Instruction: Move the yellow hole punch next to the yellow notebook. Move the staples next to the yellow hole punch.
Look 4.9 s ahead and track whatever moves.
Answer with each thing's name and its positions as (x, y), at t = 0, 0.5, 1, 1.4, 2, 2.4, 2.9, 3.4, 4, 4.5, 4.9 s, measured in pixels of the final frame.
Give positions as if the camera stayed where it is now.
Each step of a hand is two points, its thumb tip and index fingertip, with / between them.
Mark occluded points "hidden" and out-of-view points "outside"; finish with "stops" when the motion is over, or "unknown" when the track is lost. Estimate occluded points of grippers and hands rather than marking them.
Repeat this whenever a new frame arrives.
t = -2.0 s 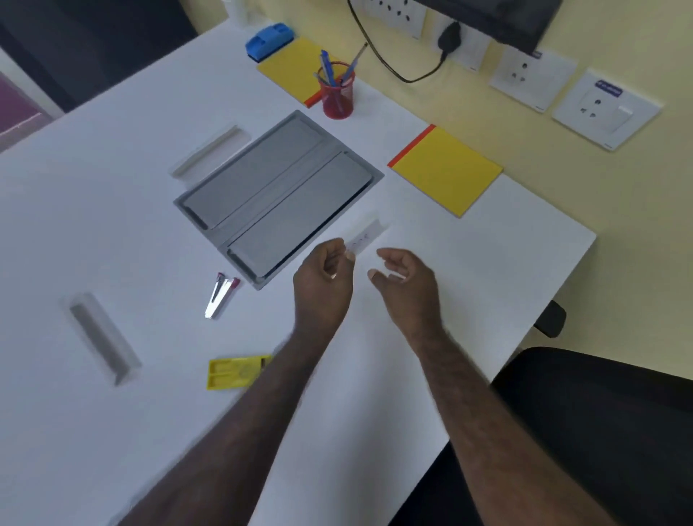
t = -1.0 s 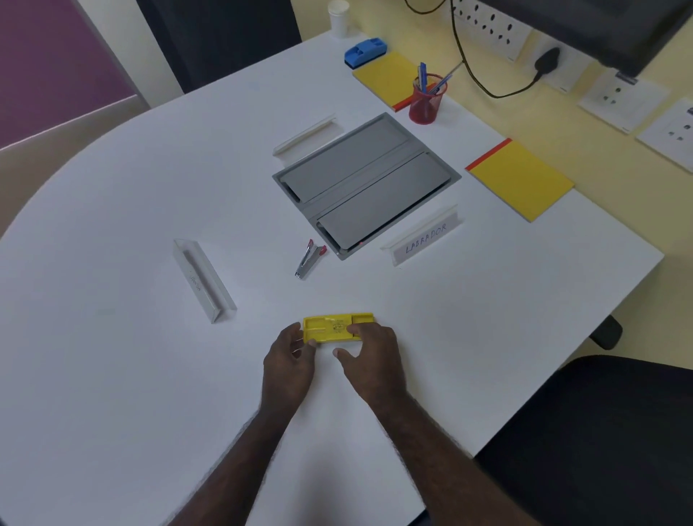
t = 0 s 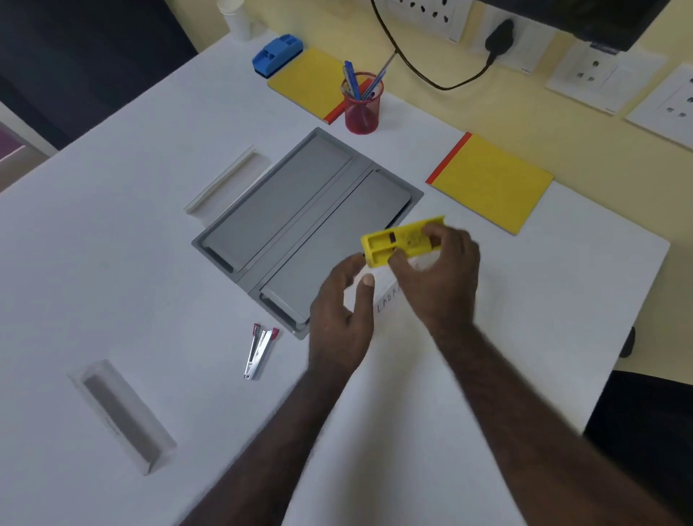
yellow hole punch: (404, 241) (418, 166) (422, 152) (430, 149) stops
small silver and red stapler: (260, 350) (260, 350) (260, 350) (260, 350) (260, 350) (251, 355) (307, 259) (377, 149) (382, 145) (392, 141) (392, 141)
left hand: (362, 275)/(359, 258) (330, 283)/(322, 263) (329, 282)/(320, 260) (329, 281)/(321, 261) (235, 336)/(221, 314) (198, 346)/(187, 328) (253, 268)/(241, 256) (293, 252)/(278, 234) (293, 252)/(276, 234) (268, 281)/(245, 260) (245, 370)/(210, 335)
right hand: (403, 247)/(429, 232) (422, 175)/(435, 156) (431, 155)/(439, 141) (427, 183)/(431, 165) (295, 330)/(297, 305) (234, 381)/(246, 334) (292, 277)/(311, 241) (358, 162)/(380, 134) (366, 151)/(386, 130) (334, 243)/(345, 214) (289, 365)/(317, 317)

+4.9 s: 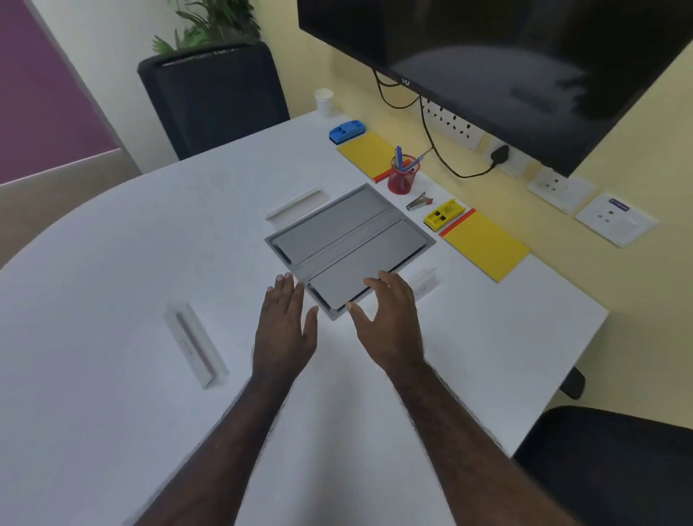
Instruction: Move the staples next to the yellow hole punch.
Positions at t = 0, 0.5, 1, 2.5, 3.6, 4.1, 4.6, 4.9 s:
left hand: (313, 310)/(295, 284) (295, 426)/(267, 388) outside unknown
right hand: (347, 306)/(367, 284) (328, 437)/(345, 387) outside unknown

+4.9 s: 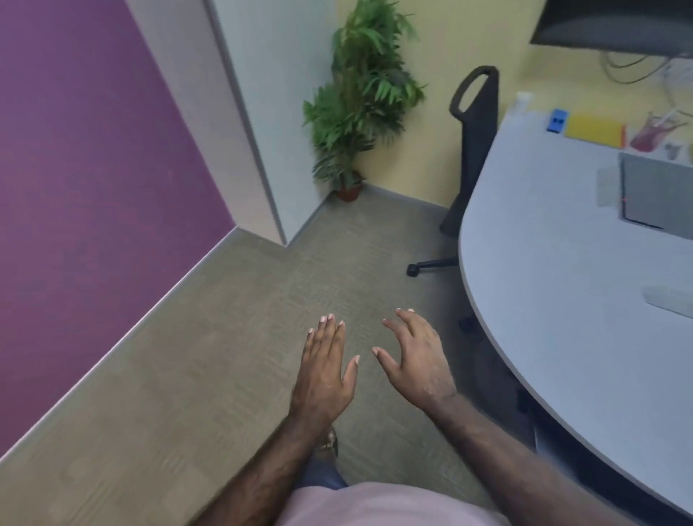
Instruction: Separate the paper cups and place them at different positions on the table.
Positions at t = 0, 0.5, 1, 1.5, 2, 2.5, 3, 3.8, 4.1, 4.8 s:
white paper cup: (522, 104) (522, 104) (522, 104) (522, 104) (522, 104) (522, 104) (524, 99) (547, 114) (563, 143) (571, 150)
left hand: (352, 348)/(339, 315) (383, 259)/(378, 230) (448, 203)/(450, 182) (506, 150)/(510, 132) (541, 127)/(544, 114) (547, 99)/(543, 88) (527, 104)/(525, 99) (543, 109)/(544, 112) (555, 136)/(560, 135) (575, 143)/(586, 127)
right hand: (377, 342)/(389, 316) (406, 268)/(428, 254) (466, 215)/(483, 209) (521, 169)/(540, 167) (552, 152)/(572, 152) (559, 118)/(577, 119) (564, 118)/(580, 120) (566, 134)/(585, 136) (557, 146)/(588, 142) (562, 140)/(592, 134)

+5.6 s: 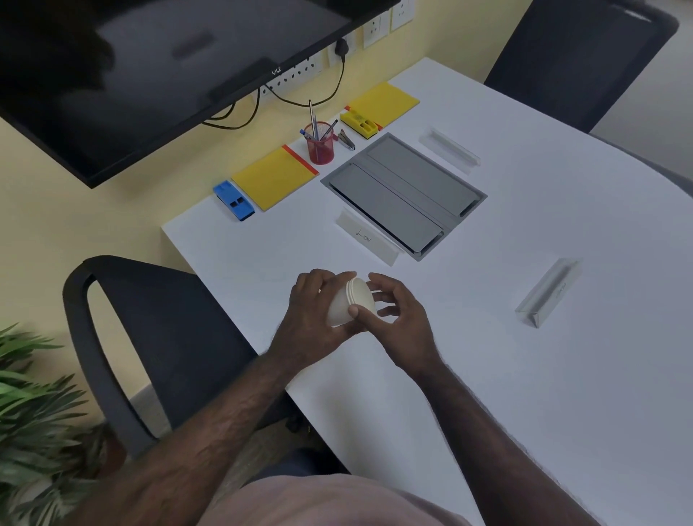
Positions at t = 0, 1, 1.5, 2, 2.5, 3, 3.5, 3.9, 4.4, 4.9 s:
white paper cup: (361, 296) (335, 262) (327, 278) (327, 278) (327, 278) (327, 278) (327, 278) (327, 278) hidden hidden
white paper cup: hidden hidden hidden (431, 281) (590, 344) (681, 349) (660, 356) stops
white paper cup: (345, 303) (278, 245) (313, 238) (413, 284) (550, 337) (586, 344) (612, 352) (686, 406) outside outside
left hand: (367, 320)/(348, 273) (294, 257)/(265, 225) (324, 252)/(302, 215) (430, 302)/(429, 256) (571, 366)/(561, 315) (616, 369)/(592, 318) (646, 376)/(619, 323) outside outside outside
right hand: (354, 307)/(371, 276) (319, 275)/(336, 244) (328, 277)/(345, 255) (419, 286)/(450, 272) (587, 344)/(618, 334) (675, 352)/outside (644, 361)/outside (685, 441)/outside outside outside

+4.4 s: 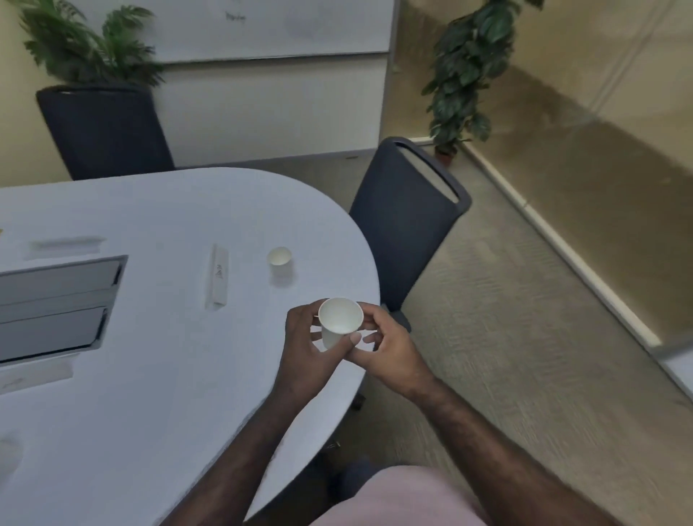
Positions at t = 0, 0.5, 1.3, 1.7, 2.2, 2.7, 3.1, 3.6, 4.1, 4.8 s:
white paper cup: (340, 322) (498, 346) (675, 278) (640, 216) (598, 151) (518, 108) (460, 86) (391, 69) (317, 67) (247, 72)
left hand: (360, 338)/(335, 305) (501, 368)/(472, 316) (617, 271)/(595, 241) (600, 214)/(586, 189) (565, 155)/(554, 132) (501, 115)/(488, 98) (450, 96)/(434, 84) (381, 80)/(364, 69) (320, 81)/(301, 74) (262, 88)/(241, 86)
right hand: (341, 348)/(354, 309) (491, 364)/(509, 335) (665, 289)/(688, 275) (632, 225)/(653, 215) (587, 154)/(602, 143) (517, 116)/(523, 105) (463, 92)/(463, 84) (389, 72)/(387, 65) (323, 70)/(316, 65) (254, 74)/(240, 71)

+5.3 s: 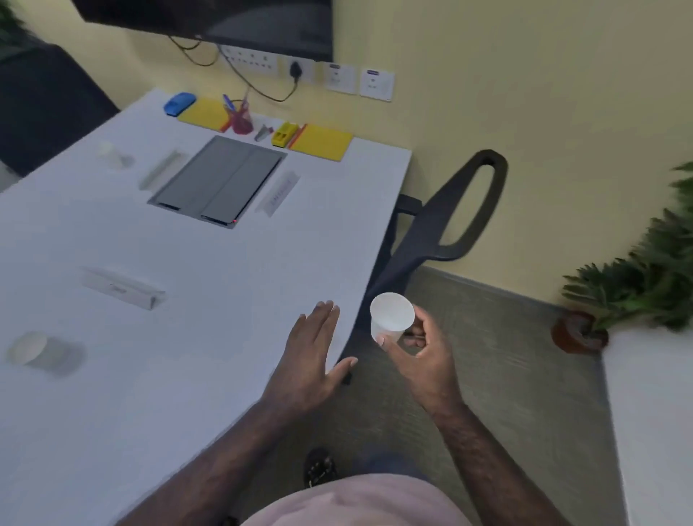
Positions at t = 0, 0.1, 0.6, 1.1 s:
white paper cup: (391, 318) (376, 299) (314, 209) (312, 189)
left hand: (353, 356)/(334, 306) (339, 337)/(317, 292) (290, 256)/(263, 226) (273, 238)/(248, 216)
right hand: (379, 338)/(405, 306) (362, 316)/(384, 285) (307, 222)/(323, 200) (305, 201)/(319, 187)

